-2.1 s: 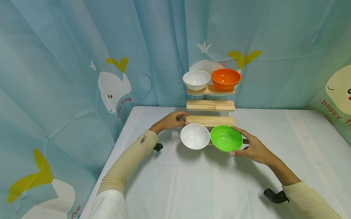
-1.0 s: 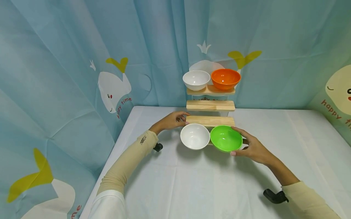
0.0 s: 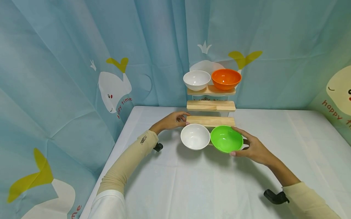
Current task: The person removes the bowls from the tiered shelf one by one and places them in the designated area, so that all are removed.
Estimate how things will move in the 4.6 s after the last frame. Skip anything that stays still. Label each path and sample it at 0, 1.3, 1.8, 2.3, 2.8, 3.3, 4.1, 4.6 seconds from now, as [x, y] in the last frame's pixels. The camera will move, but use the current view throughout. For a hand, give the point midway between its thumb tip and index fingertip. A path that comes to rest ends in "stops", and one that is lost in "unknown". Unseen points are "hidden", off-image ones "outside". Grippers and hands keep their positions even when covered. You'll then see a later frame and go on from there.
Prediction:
green plastic bowl: [227, 139] [229, 139] [229, 140] [232, 139] [234, 140] [232, 142] [212, 161] [194, 174]
right hand: [237, 139] [240, 140] [239, 140] [242, 140] [245, 140] [244, 143] [225, 160] [207, 172]

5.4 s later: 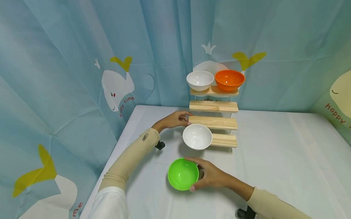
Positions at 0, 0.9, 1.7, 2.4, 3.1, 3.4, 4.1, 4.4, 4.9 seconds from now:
green plastic bowl: [183, 174] [176, 171] [173, 169] stops
right hand: [194, 172] [188, 168] [184, 167] [187, 167] [206, 170] [215, 170] [221, 136] [213, 137] [208, 137]

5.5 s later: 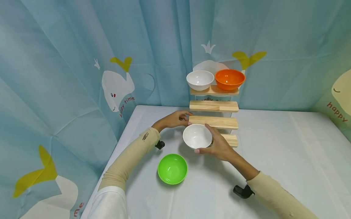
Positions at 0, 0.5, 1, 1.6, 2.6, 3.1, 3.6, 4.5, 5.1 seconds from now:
white plastic bowl: [197, 136] [198, 137] [200, 137] [203, 138] [208, 149] [206, 158] [205, 165] [204, 169] [204, 170]
right hand: [207, 136] [208, 136] [209, 136] [213, 137] [218, 149] [217, 156] [216, 164] [217, 168] [218, 168]

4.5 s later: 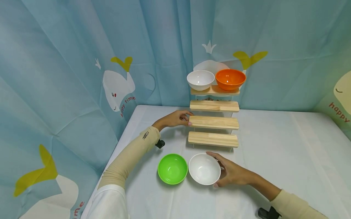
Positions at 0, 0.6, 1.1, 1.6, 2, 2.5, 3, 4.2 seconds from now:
right hand: [217, 168] [218, 169] [218, 169] [218, 170] [222, 166] [240, 134] [255, 91] [242, 72]

